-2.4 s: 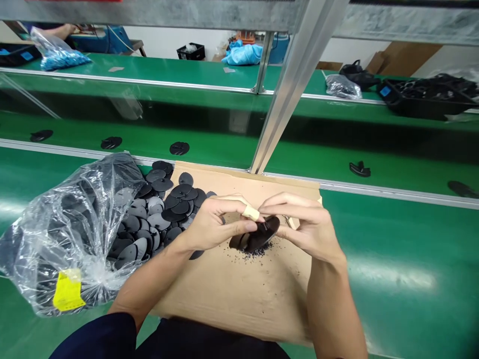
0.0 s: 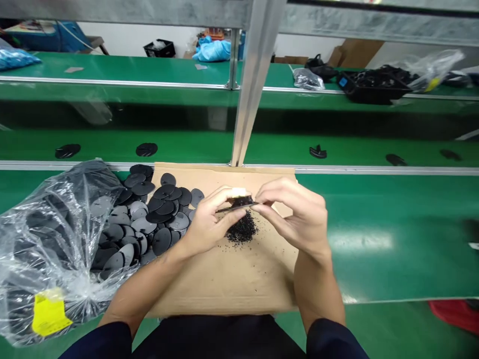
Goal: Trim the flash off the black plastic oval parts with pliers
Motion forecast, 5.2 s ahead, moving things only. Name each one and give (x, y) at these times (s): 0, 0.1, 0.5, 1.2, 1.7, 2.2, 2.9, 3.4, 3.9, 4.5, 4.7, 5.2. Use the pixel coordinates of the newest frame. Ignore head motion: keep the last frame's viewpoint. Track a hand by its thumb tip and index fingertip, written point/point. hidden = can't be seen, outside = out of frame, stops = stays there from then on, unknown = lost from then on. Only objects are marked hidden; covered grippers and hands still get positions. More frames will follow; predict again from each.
cream-handled cutting pliers: (276, 207) (276, 207) (278, 208) (252, 228) (253, 230) (254, 230) (248, 244) (255, 230) stops
black plastic oval assembly: (238, 205) (235, 209) (222, 222) (230, 227) (229, 228) (232, 228) (238, 230) (233, 230) stops
left hand: (245, 209)/(250, 197) (240, 207)/(242, 198) (231, 219)/(229, 214) (234, 229)/(232, 223) (233, 229)/(235, 223) (236, 233)/(238, 224) (232, 231)/(240, 225) (230, 230)/(234, 222) (232, 233)/(235, 225) stops
right hand: (257, 203)/(256, 202) (262, 205)/(261, 198) (277, 212)/(277, 199) (246, 235)/(244, 219) (247, 234)/(245, 220) (249, 230)/(246, 222) (247, 237)/(241, 231) (252, 229)/(247, 218) stops

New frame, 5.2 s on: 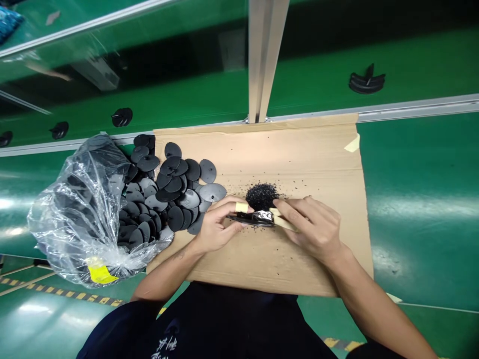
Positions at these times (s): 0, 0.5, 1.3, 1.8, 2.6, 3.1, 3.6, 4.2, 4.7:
cream-handled cutting pliers: (277, 217) (277, 218) (307, 195) (315, 180) (320, 183) (320, 182) (319, 183) (319, 182) (320, 187)
black plastic oval assembly: (249, 219) (250, 220) (251, 214) (214, 119) (204, 103) (200, 101) (203, 106) (201, 109) (201, 115)
left hand: (250, 221)/(253, 211) (250, 222)/(254, 212) (250, 212)/(251, 206) (208, 124)/(220, 122) (204, 100)/(199, 93) (203, 95)/(198, 89) (199, 99)/(195, 96) (202, 102)/(194, 98) (201, 109)/(189, 106)
right hand: (274, 210)/(270, 202) (274, 212)/(271, 204) (292, 198)/(294, 185) (307, 182)/(308, 168) (314, 181)/(311, 172) (313, 180)/(310, 172) (313, 181)/(311, 171) (313, 182)/(310, 172) (313, 185)/(309, 175)

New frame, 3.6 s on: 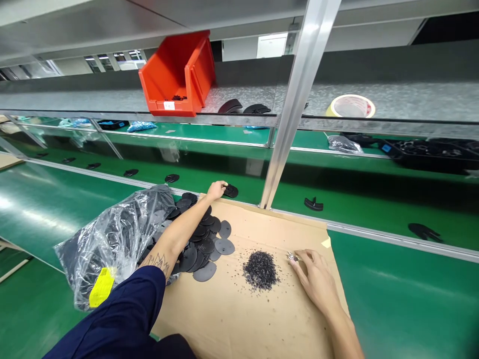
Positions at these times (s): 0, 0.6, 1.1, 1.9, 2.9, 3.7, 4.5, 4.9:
black plastic oval assembly: (230, 190) (228, 191) (227, 194) (208, 185) stops
black curved plastic part with stem: (314, 204) (314, 204) (314, 204) (314, 204) (315, 200) (271, 222) (254, 225) (256, 227)
flat black oval disc: hidden hidden hidden hidden hidden (263, 230) (252, 229) (254, 232)
left hand: (229, 186)/(227, 184) (229, 188)/(225, 185) (227, 191)/(221, 187) (185, 254)/(190, 248) (201, 258)/(202, 258) (258, 234)/(271, 231) (248, 216)/(250, 209) (250, 218)/(255, 212)
right hand: (292, 257)/(292, 253) (292, 257)/(291, 253) (292, 262)/(291, 255) (300, 224)/(298, 221) (328, 180)/(308, 190) (265, 213)/(261, 215) (247, 228)/(251, 223) (249, 225)/(252, 225)

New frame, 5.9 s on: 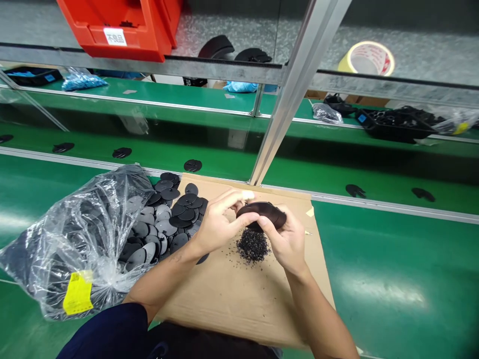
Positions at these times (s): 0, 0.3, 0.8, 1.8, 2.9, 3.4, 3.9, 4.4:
black curved plastic part with stem: (263, 213) (256, 213) (253, 222) (248, 215) (256, 225) (255, 226) (253, 225) (248, 225)
flat black oval disc: (260, 217) (253, 215) (253, 223) (248, 216) (256, 225) (256, 226) (255, 225) (249, 225)
left hand: (258, 211)/(258, 195) (253, 213)/(255, 201) (255, 221)/(260, 211) (247, 203)/(254, 195) (262, 229)/(264, 213) (264, 232)/(266, 218) (263, 228)/(267, 213) (263, 225)/(262, 211)
right hand: (259, 212)/(259, 212) (254, 213)/(254, 208) (259, 220)/(246, 214) (251, 213)/(257, 226) (265, 223)/(253, 217) (268, 225)/(253, 218) (268, 223)/(256, 219) (263, 221)/(257, 219)

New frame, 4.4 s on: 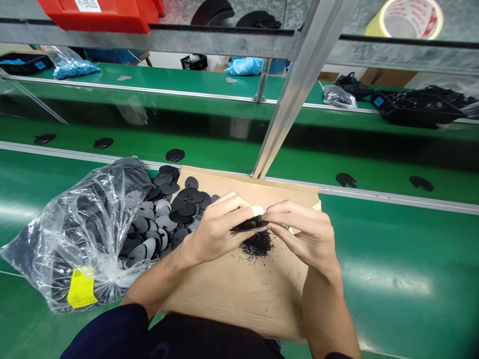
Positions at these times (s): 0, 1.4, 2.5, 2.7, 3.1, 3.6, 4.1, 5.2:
cream-handled cutting pliers: hidden (283, 210) (283, 217) (286, 219) (291, 219) (300, 225) stops
black curved plastic part with stem: (251, 223) (235, 206) (246, 211) (247, 213) (246, 214) (254, 222) (253, 215) (260, 212)
flat black oval disc: (251, 226) (235, 210) (246, 214) (247, 216) (246, 217) (254, 224) (252, 219) (260, 215)
left hand: (266, 226)/(266, 211) (250, 211)/(249, 200) (255, 220)/(258, 207) (257, 222)/(258, 209) (258, 222)/(263, 205) (264, 229)/(272, 211) (261, 220)/(259, 204) (256, 217)/(247, 209)
right hand: (267, 221)/(259, 220) (274, 210)/(269, 197) (274, 218)/(274, 204) (276, 220)/(274, 210) (284, 221)/(285, 209) (292, 225)/(294, 211) (284, 229)/(287, 211) (285, 221)/(287, 212)

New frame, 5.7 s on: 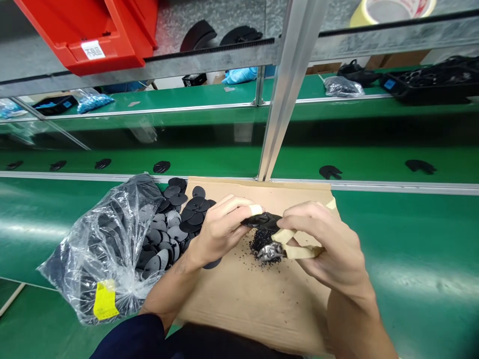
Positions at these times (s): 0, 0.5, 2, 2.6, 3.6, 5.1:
cream-handled cutting pliers: (288, 246) (293, 242) (293, 224) (292, 225) (313, 228) (299, 225)
black curved plastic part with stem: (263, 220) (259, 221) (259, 230) (260, 233) (273, 242) (259, 225)
flat black oval disc: (263, 222) (259, 224) (259, 234) (260, 236) (273, 245) (259, 228)
left hand: (256, 215)/(265, 212) (261, 221)/(265, 210) (260, 230)/(264, 214) (262, 230)/(265, 214) (275, 247)/(284, 219) (258, 221)/(261, 213)
right hand: (285, 227)/(277, 225) (290, 223)/(280, 225) (285, 214)/(285, 210) (283, 214)/(283, 213) (305, 220)/(302, 212) (283, 220)/(284, 215)

